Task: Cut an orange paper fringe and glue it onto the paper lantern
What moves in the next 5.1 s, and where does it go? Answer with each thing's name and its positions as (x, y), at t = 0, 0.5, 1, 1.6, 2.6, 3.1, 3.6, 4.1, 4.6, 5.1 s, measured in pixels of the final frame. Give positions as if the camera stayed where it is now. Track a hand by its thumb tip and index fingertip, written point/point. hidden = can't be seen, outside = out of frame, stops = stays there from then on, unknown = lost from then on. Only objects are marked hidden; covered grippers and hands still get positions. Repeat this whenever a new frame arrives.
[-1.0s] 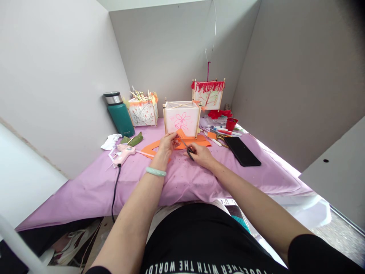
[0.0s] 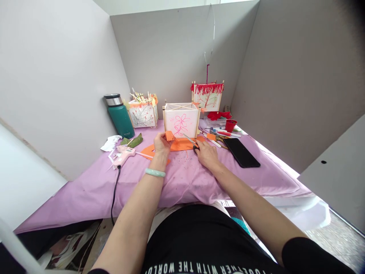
orange paper fringe strip: (169, 137) (173, 143) (178, 145) (181, 145) (197, 150) stops
black-handled scissors: (194, 144) (195, 145) (201, 148) stops
pink hot glue gun: (124, 155) (124, 155) (124, 155) (124, 155) (124, 155) (123, 154) (149, 150) (182, 145) (186, 144) (186, 145)
left hand: (166, 133)/(167, 133) (168, 130)/(168, 137) (166, 131)/(167, 136) (168, 135)/(168, 137) (151, 138)/(151, 139) (130, 158)/(119, 159) unknown
right hand: (196, 148)/(196, 141) (192, 147)/(191, 145) (184, 151)/(187, 154) (193, 146)/(193, 144) (200, 144)/(198, 143) (200, 145)/(199, 144) (201, 144)/(200, 144) (206, 143)/(203, 144) stops

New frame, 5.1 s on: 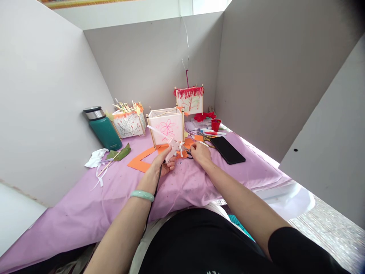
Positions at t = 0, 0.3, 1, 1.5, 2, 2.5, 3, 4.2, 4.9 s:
right hand: (193, 147)/(191, 148) (193, 147)/(191, 148) (185, 152)/(189, 151) (185, 152)/(189, 151) (185, 152)/(189, 151) (185, 152)/(189, 151) (186, 152)/(189, 151) (190, 154)/(186, 154) (190, 155)/(186, 155)

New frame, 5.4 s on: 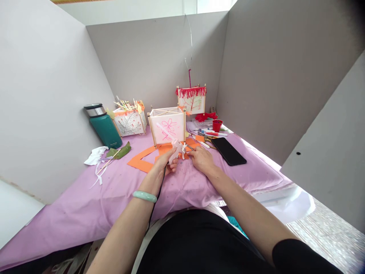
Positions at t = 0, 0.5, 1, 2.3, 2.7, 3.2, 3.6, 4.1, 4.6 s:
orange paper fringe strip: (181, 155) (181, 155) (181, 155) (181, 155) (181, 155) (181, 155) (163, 159) (157, 155) (163, 147)
pink hot glue gun: (176, 151) (165, 150) (143, 154) (141, 156) (141, 155) (136, 154) (118, 151) (114, 161) (110, 161)
left hand: (176, 148)/(179, 155) (165, 147)/(168, 154) (145, 152)/(149, 158) (142, 154)/(146, 158) (143, 155)/(147, 158) (139, 153)/(140, 159) (124, 150)/(119, 159) (124, 160)/(111, 161) (167, 144)/(167, 137)
right hand: (191, 155)/(187, 155) (191, 155)/(188, 156) (191, 155)/(188, 155) (191, 155)/(188, 155) (191, 155)/(188, 155) (191, 155)/(188, 155) (173, 161)/(175, 157) (168, 155)/(168, 156) (174, 135)/(173, 136)

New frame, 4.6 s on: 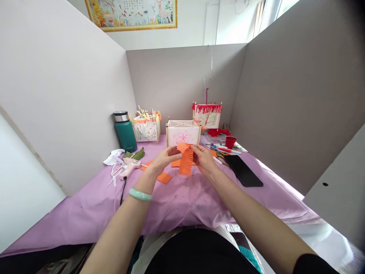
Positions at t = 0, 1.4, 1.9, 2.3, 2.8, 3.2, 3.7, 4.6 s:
orange paper fringe strip: (185, 158) (181, 137) (186, 148) (187, 148) (187, 150) (187, 146) (186, 145) (180, 148)
paper lantern with pink flower drawing: (183, 135) (183, 155) (185, 157) (186, 158) (186, 158) (186, 157) (185, 158) (183, 159)
left hand: (183, 154)/(182, 148) (189, 130)/(188, 129) (200, 142)/(198, 141) (203, 141)/(198, 142) (204, 140)/(199, 142) (202, 139)/(197, 141) (188, 142)/(191, 141) (182, 138)/(183, 138)
right hand: (191, 146)/(189, 147) (203, 162)/(204, 166) (221, 145)/(217, 147) (213, 139)/(209, 137) (209, 140)/(206, 138) (209, 141)/(204, 138) (209, 141)/(204, 138) (187, 135)/(185, 134)

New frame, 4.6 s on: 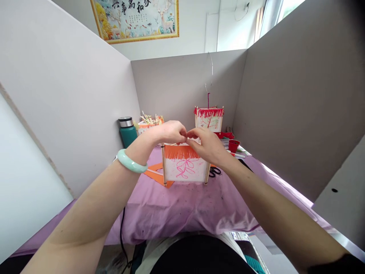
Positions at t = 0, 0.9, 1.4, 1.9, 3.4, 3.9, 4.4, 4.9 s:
left hand: (184, 143)/(185, 143) (169, 150)/(163, 146) (168, 148)/(162, 147) (167, 148)/(162, 145) (159, 148)/(158, 145) (181, 154)/(186, 149) (160, 167)/(163, 158) (133, 176)/(130, 174)
right hand: (188, 140)/(186, 138) (173, 146)/(177, 150) (173, 147)/(176, 150) (172, 146)/(175, 149) (200, 148)/(192, 142) (197, 158)/(191, 148) (203, 178)/(198, 171) (195, 195)/(199, 200)

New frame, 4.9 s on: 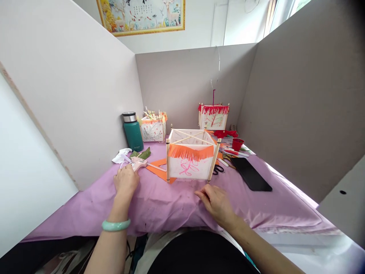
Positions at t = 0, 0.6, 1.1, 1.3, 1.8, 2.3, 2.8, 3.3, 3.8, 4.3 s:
orange paper fringe strip: (190, 152) (190, 152) (192, 150) (206, 151) (174, 150) (174, 150) (174, 150) (174, 150) (189, 150) (182, 152)
pink hot glue gun: (137, 164) (222, 164) (252, 165) (247, 164) (242, 160) (240, 160) (237, 160) (237, 159) (224, 157) (201, 154)
left hand: (136, 171)/(133, 169) (205, 192)/(200, 176) (204, 166)/(207, 159) (204, 151)/(204, 149) (207, 152)/(209, 153) (208, 151)/(209, 151) (206, 152)/(208, 152) (205, 152)/(208, 153) (194, 161)/(199, 156) (189, 166)/(193, 162)
right hand: (198, 192)/(202, 197) (204, 191)/(198, 169) (232, 174)/(226, 189) (230, 172)/(224, 183) (225, 170)/(222, 178) (225, 169)/(225, 186) (225, 169)/(224, 187) (225, 167)/(225, 186) (215, 165)/(217, 186) (196, 163)/(200, 184)

